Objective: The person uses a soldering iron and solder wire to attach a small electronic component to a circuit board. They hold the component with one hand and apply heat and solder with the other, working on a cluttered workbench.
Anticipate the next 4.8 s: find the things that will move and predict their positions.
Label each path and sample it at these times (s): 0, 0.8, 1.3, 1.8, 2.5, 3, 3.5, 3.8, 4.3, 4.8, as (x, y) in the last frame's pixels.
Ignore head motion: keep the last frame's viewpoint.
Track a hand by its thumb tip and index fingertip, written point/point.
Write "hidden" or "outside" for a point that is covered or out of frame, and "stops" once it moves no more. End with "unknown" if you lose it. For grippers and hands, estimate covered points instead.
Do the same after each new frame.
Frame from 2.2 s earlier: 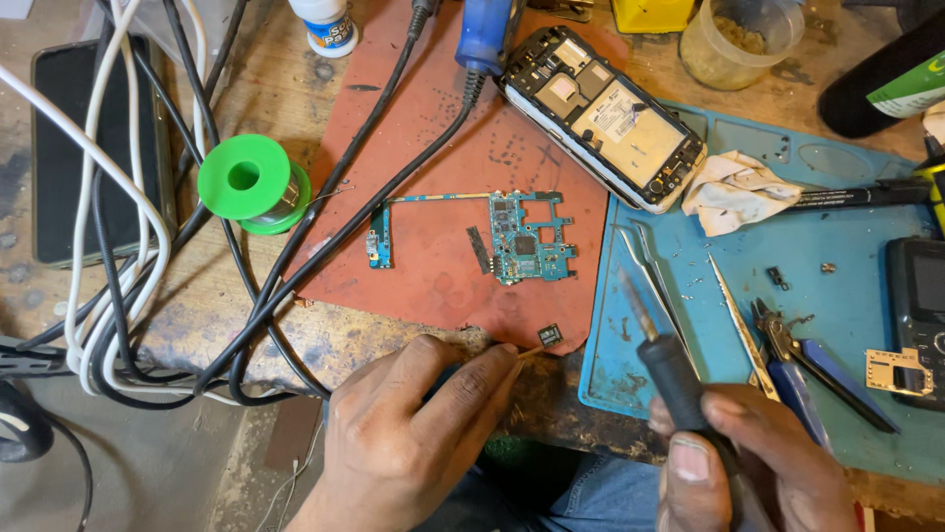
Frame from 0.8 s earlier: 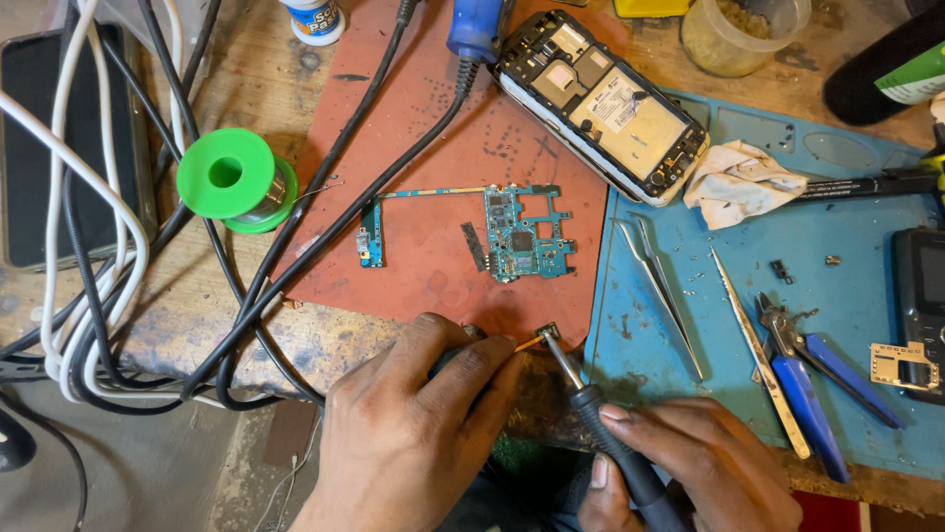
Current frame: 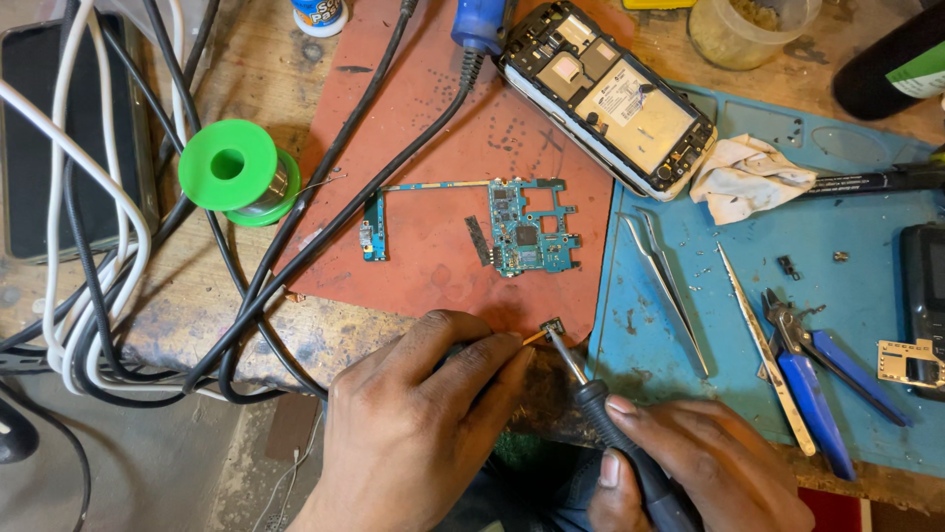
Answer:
soldering iron with dark grey handle: (614, 430) (614, 428) (611, 428) (613, 426) (613, 426) (615, 426) (661, 416) (667, 421) (661, 412) (649, 408)
blue spool of copper desoldering wick: (449, 366) (452, 378) (462, 404) (465, 406) (467, 408) (475, 441) (446, 381) stops
left hand: (516, 367)/(509, 341) (497, 405)/(498, 344) (502, 364)/(500, 342) (513, 360)/(504, 343) (514, 359)/(505, 341) (513, 413)/(521, 391) (518, 426)/(514, 403) stops
right hand: (614, 446)/(628, 400) (606, 434)/(622, 390) (595, 439)/(620, 395) (597, 439)/(624, 397) (600, 435)/(626, 396) (604, 431)/(623, 393) (639, 443)/(670, 387) (645, 431)/(668, 395) (641, 422)/(661, 386) (631, 421)/(651, 378)

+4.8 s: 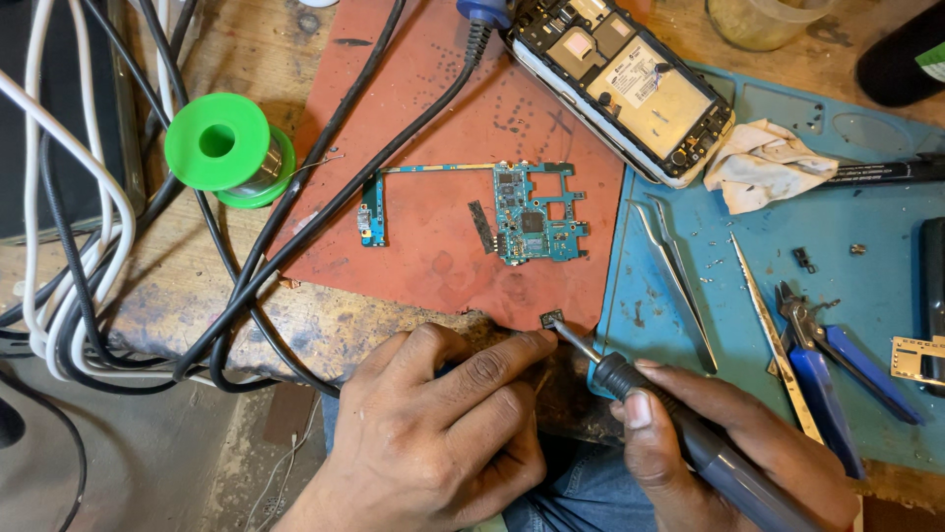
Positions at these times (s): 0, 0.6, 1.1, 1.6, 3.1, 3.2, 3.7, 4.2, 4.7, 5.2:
soldering iron with dark grey handle: (654, 402) (654, 414) (648, 417) (673, 399) (691, 399) (669, 403) (639, 413) (633, 417) stops
blue spool of copper desoldering wick: (447, 369) (446, 370) (445, 369) (483, 440) (469, 391) (469, 393) (470, 397) (474, 408) (474, 409) (460, 377)
left hand: (522, 424)/(512, 400) (521, 415)/(512, 398) (522, 420)/(515, 396) (516, 412)/(528, 382) (509, 347)/(505, 331) (513, 351)/(510, 331) (511, 360)/(519, 338) (509, 367)/(516, 340) (507, 364)/(512, 341) (515, 367)/(520, 336)
right hand: (635, 416)/(656, 372) (621, 434)/(651, 379) (616, 439)/(642, 379) (657, 426)/(685, 365) (679, 407)/(712, 374) (645, 410)/(687, 369) (614, 419)/(644, 371) (607, 428)/(642, 369) (604, 428)/(639, 370) (603, 430)/(636, 375)

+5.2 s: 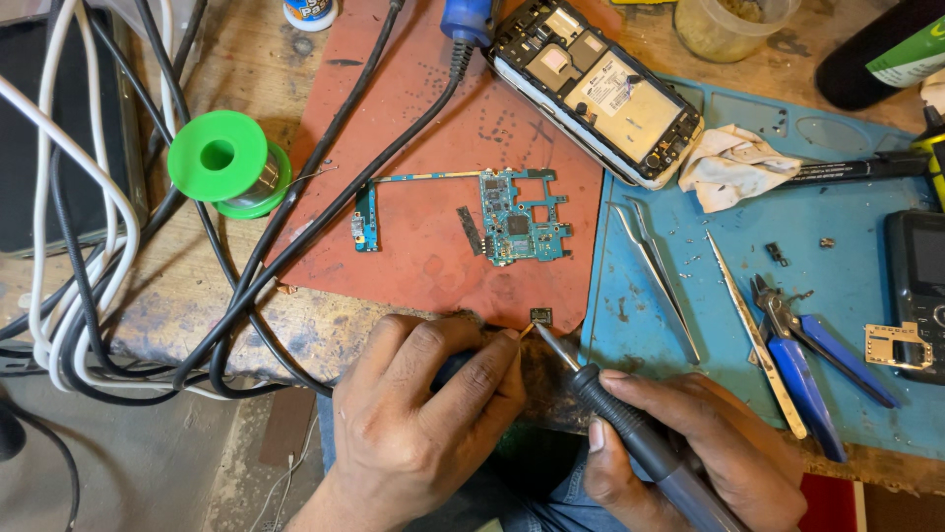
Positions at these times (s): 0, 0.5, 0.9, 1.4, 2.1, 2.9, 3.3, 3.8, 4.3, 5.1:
blue spool of copper desoldering wick: (453, 377) (464, 401) (465, 398) (467, 399) (467, 403) (467, 414) (466, 410) (466, 408) (463, 406) (458, 404)
right hand: (593, 425)/(623, 369) (593, 419)/(623, 365) (593, 411)/(623, 360) (586, 410)/(620, 360) (591, 419)/(618, 368) (591, 414)/(614, 369) (594, 403)/(611, 363) (593, 407)/(616, 366) (591, 402)/(612, 357) (577, 407)/(604, 351)

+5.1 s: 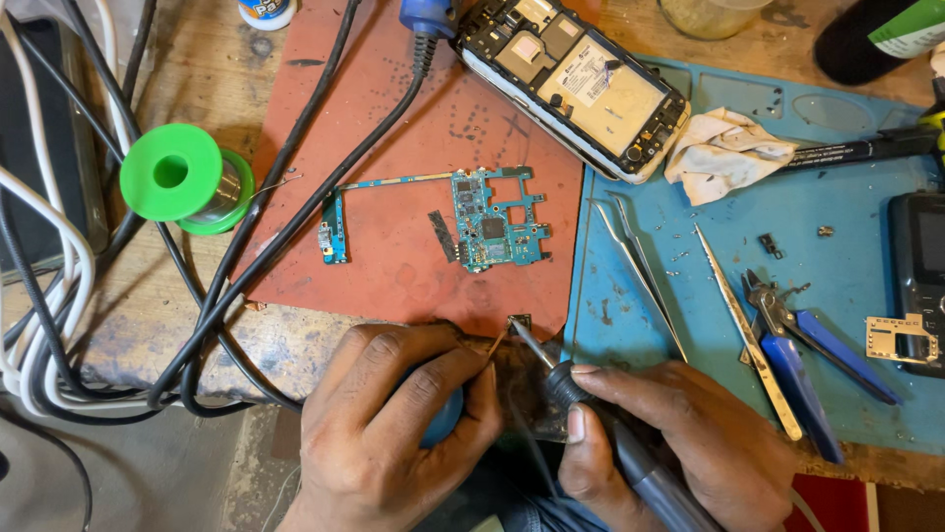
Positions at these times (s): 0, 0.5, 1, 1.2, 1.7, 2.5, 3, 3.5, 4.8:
right hand: (563, 412)/(588, 354) (576, 419)/(603, 364) (575, 410)/(600, 365) (571, 409)/(592, 357) (574, 433)/(605, 373) (567, 423)/(593, 370) (572, 422)/(596, 369) (573, 425)/(596, 374) (575, 403)/(591, 363)

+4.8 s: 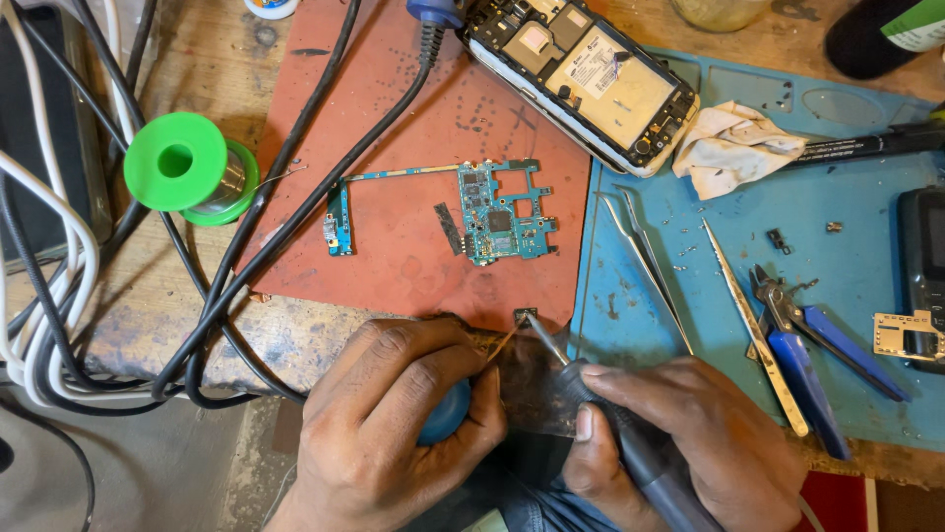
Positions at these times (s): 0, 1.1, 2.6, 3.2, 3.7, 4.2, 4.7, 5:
right hand: (580, 399)/(597, 359) (586, 412)/(613, 370) (578, 402)/(605, 348) (582, 406)/(611, 353) (590, 415)/(617, 369) (587, 411)/(610, 372) (580, 408)/(602, 373) (579, 408)/(604, 374)

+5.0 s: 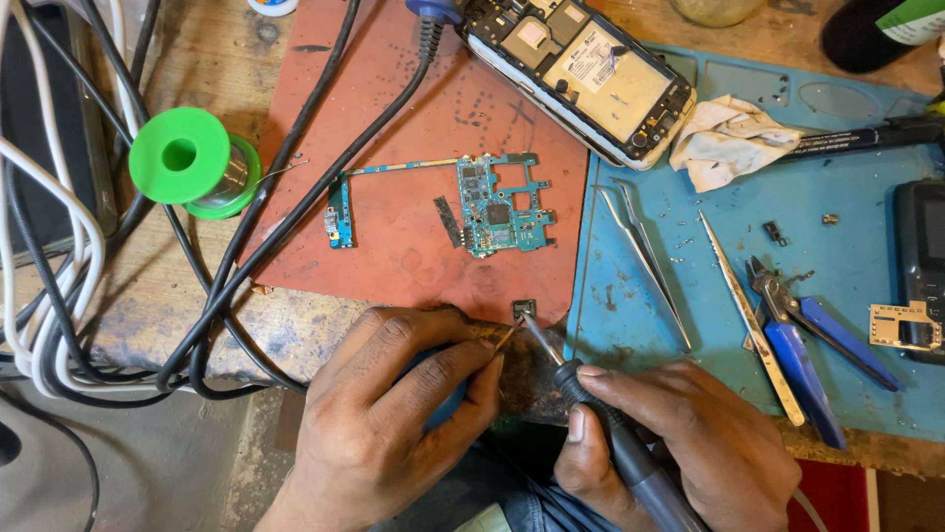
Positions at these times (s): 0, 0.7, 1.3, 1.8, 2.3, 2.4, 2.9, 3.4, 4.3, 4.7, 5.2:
right hand: (577, 399)/(601, 365) (572, 395)/(594, 364) (566, 402)/(586, 368) (562, 414)/(581, 381) (568, 406)/(587, 373) (570, 406)/(589, 374) (566, 404)/(589, 371) (571, 409)/(592, 368) (583, 404)/(605, 363) (576, 410)/(600, 368) (573, 404)/(597, 364)

